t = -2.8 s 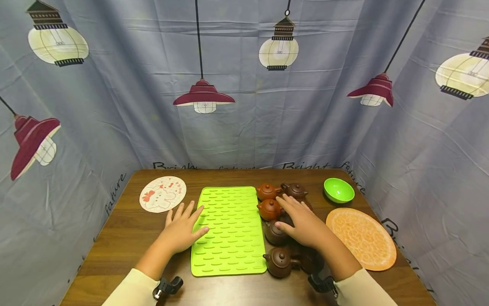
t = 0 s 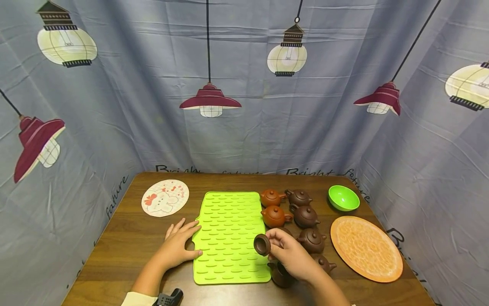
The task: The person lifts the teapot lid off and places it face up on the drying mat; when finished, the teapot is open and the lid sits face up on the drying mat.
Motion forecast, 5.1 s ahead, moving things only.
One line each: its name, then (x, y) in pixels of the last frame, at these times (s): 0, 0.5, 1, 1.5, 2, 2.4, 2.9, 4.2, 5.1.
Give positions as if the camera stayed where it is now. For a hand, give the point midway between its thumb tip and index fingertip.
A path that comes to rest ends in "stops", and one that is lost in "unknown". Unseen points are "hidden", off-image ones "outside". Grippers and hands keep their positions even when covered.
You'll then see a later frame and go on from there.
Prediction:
large dark brown teapot lid: (262, 245) (252, 241) (229, 250) (215, 256) (211, 261) stops
right hand: (268, 245) (254, 241) (231, 250) (221, 258) (218, 264) (218, 266) (219, 264) (267, 237) (318, 251)

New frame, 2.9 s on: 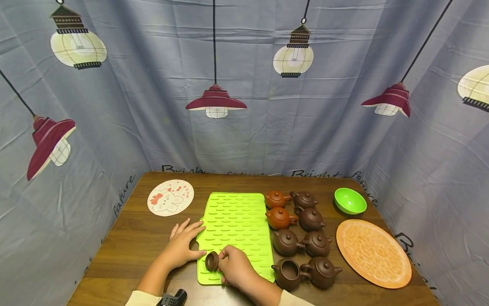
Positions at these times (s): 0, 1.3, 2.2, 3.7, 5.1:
large dark brown teapot lid: (325, 267) (325, 267) (325, 267) (322, 265) (289, 244)
right hand: (223, 264) (271, 238) (322, 254) (330, 263) (292, 245)

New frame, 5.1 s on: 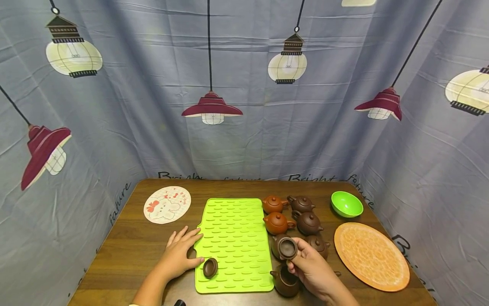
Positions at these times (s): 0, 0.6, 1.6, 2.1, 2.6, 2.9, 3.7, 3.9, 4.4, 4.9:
large dark brown teapot lid: (287, 248) (266, 246) (240, 258) (241, 268) stops
right hand: (290, 249) (269, 246) (248, 259) (250, 269) (252, 270) (255, 265) (279, 239) (285, 238) (292, 242) (291, 244)

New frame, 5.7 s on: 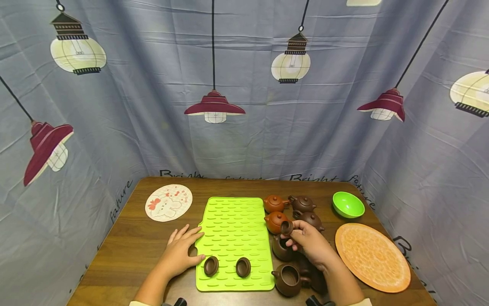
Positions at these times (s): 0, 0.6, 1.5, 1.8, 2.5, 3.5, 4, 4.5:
small dark brown teapot lid: (287, 228) (280, 227) (241, 229) (232, 231) (219, 240) (214, 243) stops
right hand: (291, 231) (282, 230) (246, 233) (238, 234) (224, 242) (221, 246) (229, 241) (254, 231)

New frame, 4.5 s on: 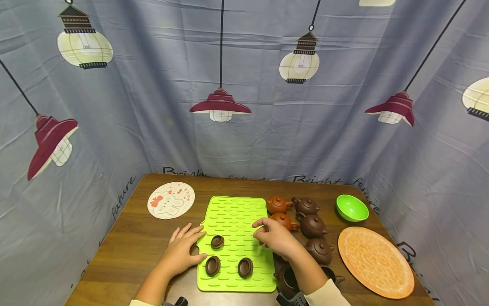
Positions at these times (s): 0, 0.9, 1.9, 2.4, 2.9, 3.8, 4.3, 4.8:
small dark brown teapot lid: (321, 247) hidden (320, 247) (321, 247) (320, 240) (313, 234) (296, 232) (278, 230)
right hand: (257, 232) (312, 230) (325, 246) (327, 248) (330, 241) (315, 237) (298, 233) (282, 234)

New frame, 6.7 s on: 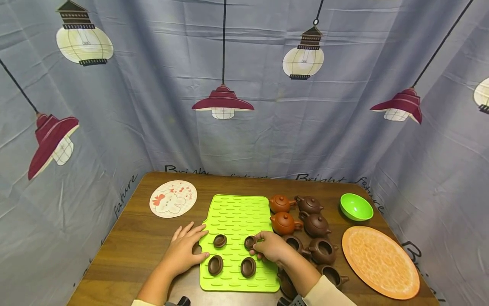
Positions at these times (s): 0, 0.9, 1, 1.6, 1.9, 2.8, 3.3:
right hand: (257, 245) (266, 239) (267, 239) (286, 217) (288, 217) (290, 219) (292, 216)

